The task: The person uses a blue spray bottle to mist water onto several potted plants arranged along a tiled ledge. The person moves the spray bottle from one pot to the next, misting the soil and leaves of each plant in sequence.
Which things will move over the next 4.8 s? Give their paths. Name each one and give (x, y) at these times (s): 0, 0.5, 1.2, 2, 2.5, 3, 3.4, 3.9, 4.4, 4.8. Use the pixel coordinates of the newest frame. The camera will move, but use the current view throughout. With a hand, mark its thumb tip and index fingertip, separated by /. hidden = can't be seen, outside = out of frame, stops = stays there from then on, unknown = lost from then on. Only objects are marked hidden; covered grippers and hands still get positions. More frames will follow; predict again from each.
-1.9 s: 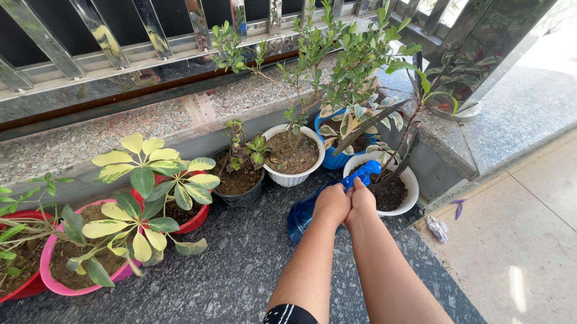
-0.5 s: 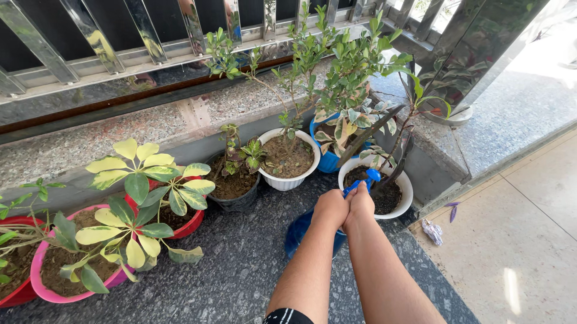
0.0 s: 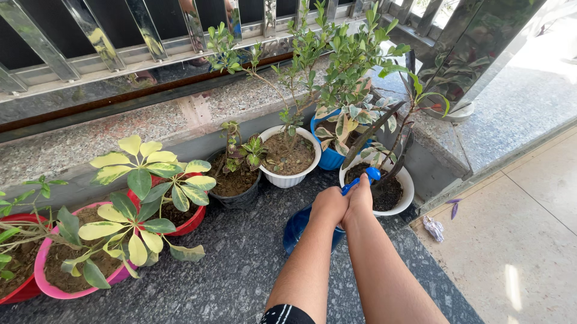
blue spray bottle: (316, 219) (317, 216) (316, 213) (316, 212) (308, 211) (310, 213) (310, 208) (316, 192) (313, 193) (310, 188)
left hand: (356, 189)/(342, 200) (353, 194)/(344, 200) (353, 190)/(345, 197) (349, 189)/(342, 198) (350, 186)/(337, 199) (347, 191)/(341, 199) (350, 172)/(334, 188) (341, 157)/(334, 173) (336, 156)/(330, 176) (339, 159)/(333, 168)
right hand: (366, 174)/(357, 187) (361, 181)/(355, 191) (363, 181)/(356, 188) (359, 177)/(352, 186) (360, 173)/(354, 188) (358, 180)/(350, 187) (352, 161)/(341, 176) (341, 150)/(334, 166) (340, 149)/(327, 165) (340, 152)/(332, 160)

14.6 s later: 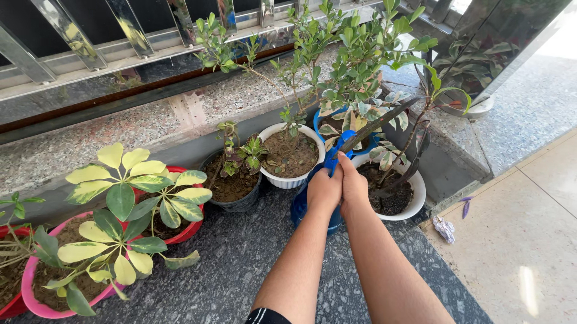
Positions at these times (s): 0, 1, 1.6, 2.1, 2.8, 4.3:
blue spray bottle: (320, 193) (320, 192) (325, 216) (320, 222) (321, 218) (319, 216)
left hand: (341, 163)/(335, 177) (345, 165)/(336, 171) (322, 162)/(310, 177) (333, 162)/(322, 169) (342, 163)/(337, 154) (340, 164)/(344, 146)
right hand: (342, 154)/(335, 165) (345, 157)/(338, 166) (328, 172)/(323, 189) (315, 196)/(318, 209) (318, 197)/(324, 207) (316, 196)/(324, 204)

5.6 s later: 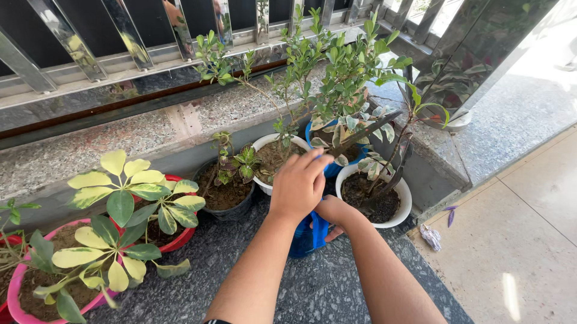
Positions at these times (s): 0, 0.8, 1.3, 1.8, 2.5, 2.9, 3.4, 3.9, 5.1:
blue spray bottle: (308, 227) (309, 224) (310, 229) (317, 212) (312, 206) (308, 208) (312, 210) (311, 204) (308, 203)
left hand: (322, 173)/(330, 159) (331, 145)/(330, 121) (321, 192)/(317, 169) (320, 166)/(312, 185) (323, 172)/(316, 188) (327, 175)/(317, 183) (325, 174)/(316, 182) (324, 169)/(316, 182) (326, 176)/(318, 182)
right hand: (306, 204)/(314, 211) (301, 204)/(311, 211) (310, 198)/(309, 214) (333, 162)/(320, 186) (321, 166)/(314, 177) (325, 166)/(318, 178) (323, 164)/(320, 179) (321, 162)/(315, 173) (323, 169)/(323, 182)

